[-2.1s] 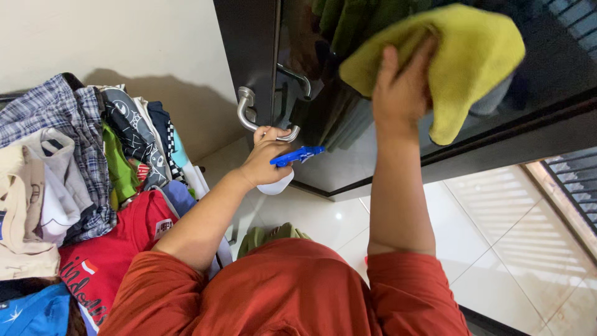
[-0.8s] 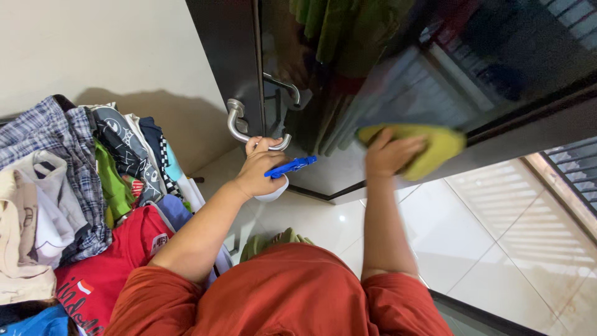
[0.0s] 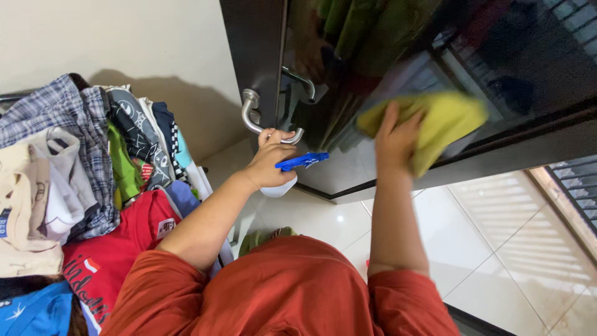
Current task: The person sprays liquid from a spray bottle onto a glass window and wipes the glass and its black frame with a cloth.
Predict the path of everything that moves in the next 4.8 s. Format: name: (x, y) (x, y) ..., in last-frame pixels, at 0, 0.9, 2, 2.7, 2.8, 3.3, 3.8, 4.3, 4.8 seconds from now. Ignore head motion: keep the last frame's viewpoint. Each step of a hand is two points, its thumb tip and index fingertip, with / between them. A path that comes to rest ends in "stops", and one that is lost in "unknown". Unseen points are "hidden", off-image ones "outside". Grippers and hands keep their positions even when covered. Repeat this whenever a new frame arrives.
yellow and grey cloth: (431, 124) (512, 75) (443, 118) (352, 47) (438, 37) (432, 145) (393, 161) (366, 196) (476, 100)
right hand: (391, 103)/(429, 101) (455, 55)/(505, 45) (404, 94)/(442, 88) (330, 69)/(344, 42) (393, 35)/(425, 9) (398, 125)/(425, 131) (370, 154)/(386, 149) (383, 184)/(382, 184) (411, 99)/(459, 87)

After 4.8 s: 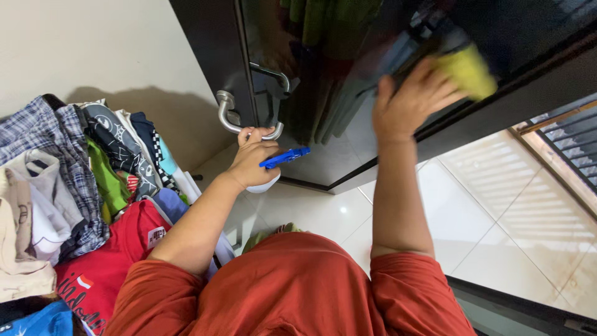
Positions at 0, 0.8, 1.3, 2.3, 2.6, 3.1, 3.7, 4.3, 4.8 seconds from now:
yellow and grey cloth: (448, 67) (281, 74) outside (398, 126) (477, 108) (299, 133) (299, 113) (351, 138) (374, 134)
left hand: (274, 170)/(284, 158) (273, 168)/(272, 162) (275, 168)/(272, 162) (275, 169)/(287, 156) (274, 167)/(286, 156) (268, 165)/(279, 154) (273, 164)/(279, 159) (273, 165)/(279, 158) (277, 165)/(286, 155)
right hand: (384, 75)/(430, 57) (288, 98)/(271, 83) (320, 13)/outside (417, 130)/(421, 126) (439, 108)/(484, 105) (312, 128)/(300, 119) (319, 110)/(298, 104) (356, 138)/(352, 129) (357, 129)/(380, 126)

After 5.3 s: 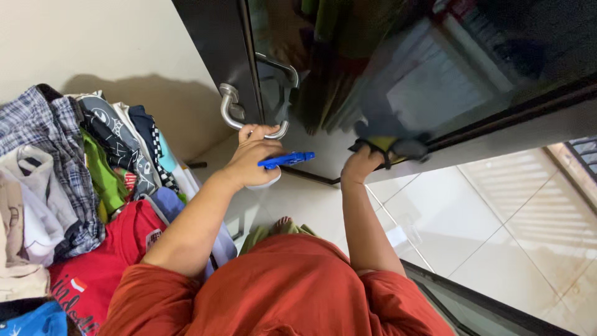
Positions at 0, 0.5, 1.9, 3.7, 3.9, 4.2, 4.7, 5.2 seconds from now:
yellow and grey cloth: (387, 149) (382, 150) (308, 147) (306, 125) (378, 151) (307, 122) (328, 119) (420, 128)
white spray bottle with blue trigger: (271, 169) (273, 164) (280, 154) (278, 150) (278, 149) (274, 152) (274, 155) (274, 160)
left hand: (275, 169)/(284, 160) (275, 165)/(280, 158) (279, 157)/(294, 145) (279, 155)/(288, 141) (278, 154)/(291, 141) (276, 154)/(287, 143) (275, 160)/(285, 149) (277, 161)/(282, 152)
right hand: (365, 144)/(385, 133) (366, 146)/(397, 146) (321, 140)/(314, 133) (305, 128)/(307, 128) (367, 151)/(367, 147) (330, 126)/(321, 117) (350, 119)/(345, 111) (390, 119)/(419, 121)

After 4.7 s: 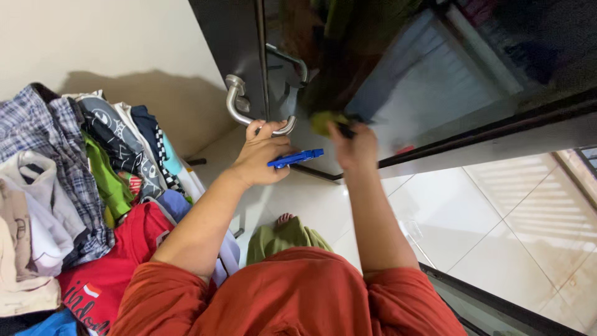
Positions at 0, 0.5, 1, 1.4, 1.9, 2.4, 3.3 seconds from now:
yellow and grey cloth: (334, 124) (431, 136) (443, 132) (356, 78) (485, 70) (367, 106) (406, 110)
white spray bottle with blue trigger: (282, 164) (282, 169) (292, 170) (295, 159) (298, 160) (292, 160) (292, 158)
left hand: (284, 170)/(293, 158) (285, 171)/(290, 161) (295, 171)/(303, 156) (299, 164)/(304, 148) (305, 157)/(308, 144) (298, 161)/(302, 152) (301, 157)/(306, 147)
right hand: (357, 125)/(351, 116) (400, 127)/(430, 129) (412, 133)/(448, 120) (344, 101)/(341, 85) (419, 81)/(470, 68) (356, 125)/(357, 114) (377, 120)/(390, 117)

